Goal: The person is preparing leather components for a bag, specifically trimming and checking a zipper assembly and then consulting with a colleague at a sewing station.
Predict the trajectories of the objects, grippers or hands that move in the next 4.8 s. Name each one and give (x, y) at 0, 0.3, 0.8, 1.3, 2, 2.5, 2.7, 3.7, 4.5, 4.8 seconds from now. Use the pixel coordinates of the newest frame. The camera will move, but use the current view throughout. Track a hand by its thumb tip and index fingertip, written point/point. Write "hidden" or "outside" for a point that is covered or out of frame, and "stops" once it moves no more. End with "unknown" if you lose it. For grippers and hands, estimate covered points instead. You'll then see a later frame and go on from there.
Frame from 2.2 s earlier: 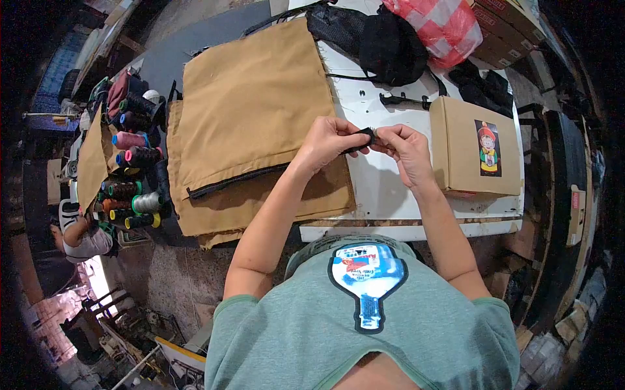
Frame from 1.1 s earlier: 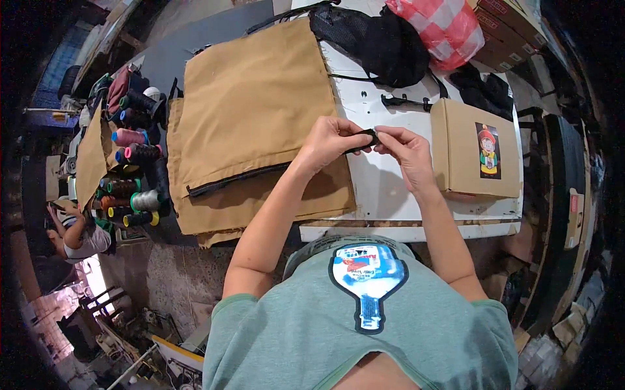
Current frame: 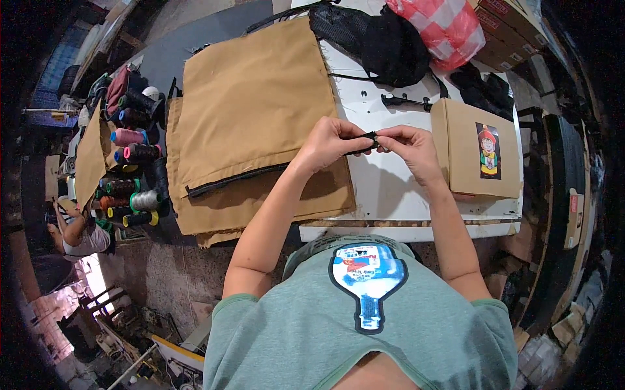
small metal zipper slider: (376, 141) (377, 141) (387, 133) (383, 135) (379, 135) (379, 133) (379, 134) (379, 133) (377, 132) (382, 134)

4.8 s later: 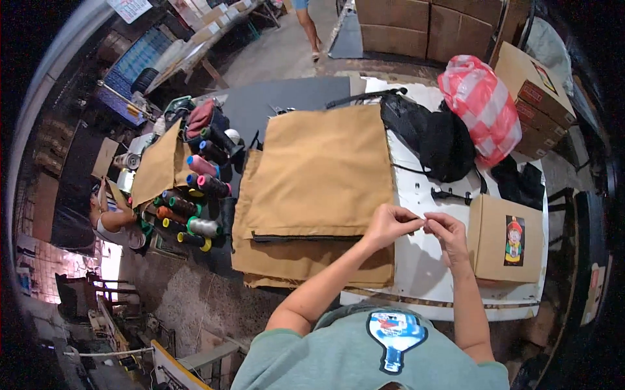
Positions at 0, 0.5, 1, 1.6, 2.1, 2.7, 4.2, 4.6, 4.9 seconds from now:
left hand: (422, 223)/(419, 223) (418, 223)/(416, 220) (411, 231)/(410, 226) stops
right hand: (430, 224)/(427, 216) (426, 222)/(422, 225) (427, 227)/(425, 225) (427, 226)/(425, 224) (427, 228)/(425, 225) (428, 229)/(427, 226) (424, 233)/(423, 228) (430, 227)/(429, 222) (428, 227)/(427, 223)

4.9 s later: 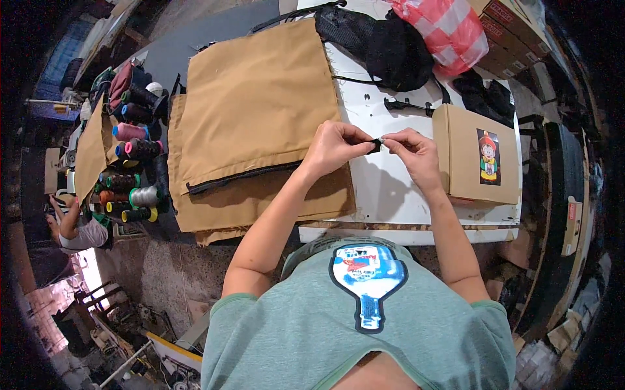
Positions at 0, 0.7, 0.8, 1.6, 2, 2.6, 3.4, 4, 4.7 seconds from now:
long black zipper tape: (280, 168) (280, 170) (280, 170) (284, 162) (285, 153) (291, 147) (291, 147) (292, 152) (278, 166)
left hand: (370, 146)/(369, 144) (370, 149)/(369, 146) (370, 149)/(369, 147) (375, 143)/(374, 139) (375, 137)/(374, 130) unknown
right hand: (388, 143)/(386, 139) (386, 148)/(385, 143) (387, 148)/(385, 143) (394, 136)/(389, 134) (395, 128)/(389, 125) (397, 126)/(390, 122) (400, 125)/(394, 121) (401, 130)/(397, 123) (388, 138)/(384, 134)

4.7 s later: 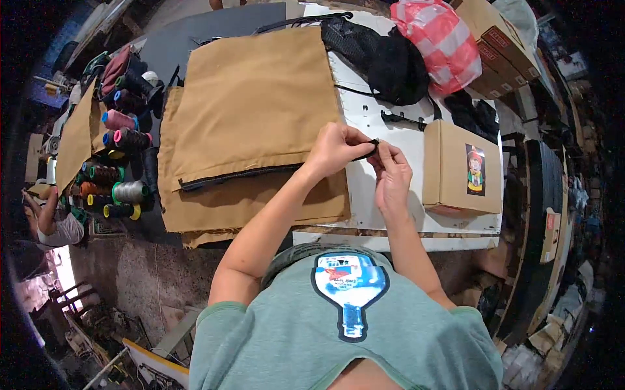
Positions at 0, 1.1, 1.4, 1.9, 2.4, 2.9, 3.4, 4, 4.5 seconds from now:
long black zipper tape: (275, 169) (273, 170) (272, 171) (284, 168) (279, 161) (274, 177) (270, 166) (281, 165) (282, 158)

